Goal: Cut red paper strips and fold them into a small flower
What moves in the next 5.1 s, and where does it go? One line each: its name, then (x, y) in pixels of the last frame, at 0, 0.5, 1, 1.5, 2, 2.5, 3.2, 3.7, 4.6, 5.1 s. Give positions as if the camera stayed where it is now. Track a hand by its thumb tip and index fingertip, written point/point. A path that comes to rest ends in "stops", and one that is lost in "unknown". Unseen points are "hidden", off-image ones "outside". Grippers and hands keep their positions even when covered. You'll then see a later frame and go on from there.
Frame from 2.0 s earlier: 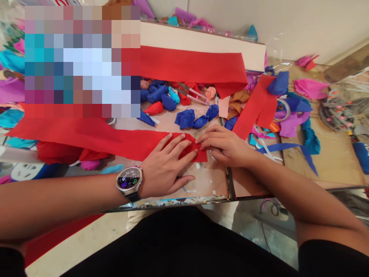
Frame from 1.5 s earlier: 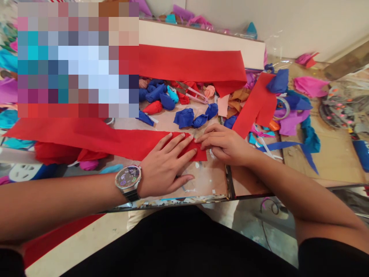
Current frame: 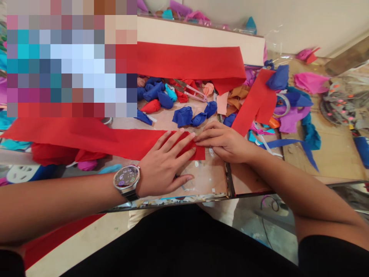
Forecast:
left hand: (192, 176)/(197, 150) (192, 176)/(198, 147) (192, 177)/(197, 148) (192, 177)/(198, 150) (192, 177)/(197, 150) (193, 177)/(196, 146) (193, 176)/(195, 141) stops
right hand: (210, 144)/(194, 147) (211, 143)/(193, 147) (209, 144)/(191, 146) (209, 143)/(191, 146) (209, 143)/(191, 146) (209, 144)/(191, 146) (210, 146)/(194, 148) (215, 148)/(210, 157) (213, 148)/(202, 153) (215, 145)/(206, 152)

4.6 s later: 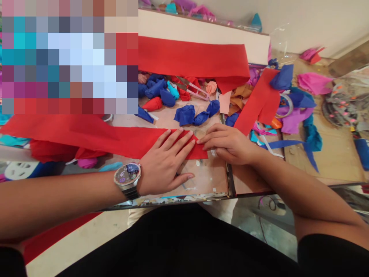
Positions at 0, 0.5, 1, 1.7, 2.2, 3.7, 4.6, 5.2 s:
long red paper strip: (111, 138) (111, 138) (111, 138) (114, 139) (114, 139) (104, 142) (91, 131) (163, 126)
left hand: (194, 174)/(197, 141) (193, 174)/(197, 141) (193, 173)/(196, 141) (192, 162)/(194, 130) (191, 130)/(191, 130) (196, 136)/(194, 128) (172, 135)/(174, 127) (154, 131)/(149, 129)
right hand: (215, 147)/(204, 152) (218, 145)/(208, 152) (216, 143)/(212, 154) (212, 148)/(202, 154) (210, 148)/(203, 155) (200, 144)/(198, 130) (195, 129)/(193, 114) (248, 82)/(254, 70)

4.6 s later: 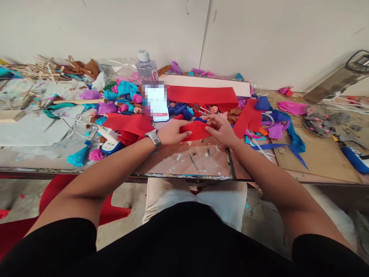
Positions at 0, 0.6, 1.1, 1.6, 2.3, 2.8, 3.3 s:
long red paper strip: (149, 127) (184, 129) (177, 135) (185, 123) (183, 114) (176, 117) (176, 116)
left hand: (191, 132)/(191, 130) (180, 131)/(176, 131) (154, 120)/(156, 121) (161, 133)/(160, 129) (145, 109)/(145, 110) (142, 110)/(141, 110) (142, 120)/(143, 121)
right hand: (204, 128)/(203, 121) (235, 105)/(237, 99) (231, 106)/(234, 100) (236, 105)/(238, 97) (240, 102)/(243, 95) (230, 109)/(232, 102) (231, 109)/(233, 101)

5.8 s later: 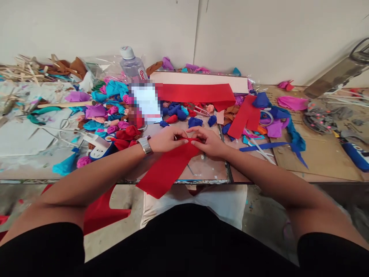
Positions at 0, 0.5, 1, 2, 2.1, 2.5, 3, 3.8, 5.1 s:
long red paper strip: (168, 168) (165, 166) (162, 169) (159, 172) (160, 172) (165, 168) (166, 162) stops
left hand: (188, 141)/(186, 143) (180, 137)/(176, 140) (181, 138)/(181, 140) (180, 139)/(183, 142) (180, 137)/(182, 140) (181, 137)/(181, 140) (180, 132)/(179, 137) (181, 134)/(181, 137) (181, 133)/(182, 136)
right hand: (192, 142)/(187, 133) (187, 140)/(181, 135) (187, 139)/(183, 139) (187, 140)/(182, 138) (186, 139)/(182, 138) (185, 139)/(183, 138) (183, 134)/(179, 132) (185, 134)/(181, 133) (185, 134)/(183, 133)

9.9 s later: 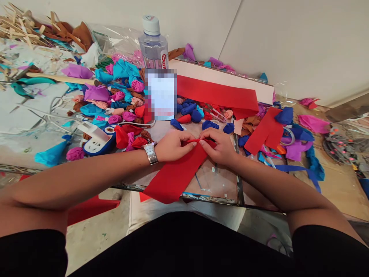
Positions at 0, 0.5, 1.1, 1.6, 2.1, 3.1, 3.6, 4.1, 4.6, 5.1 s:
left hand: (196, 144)/(196, 147) (196, 145)/(196, 148) (187, 141)/(195, 145) (197, 141)/(195, 145) (196, 147)/(195, 147) stops

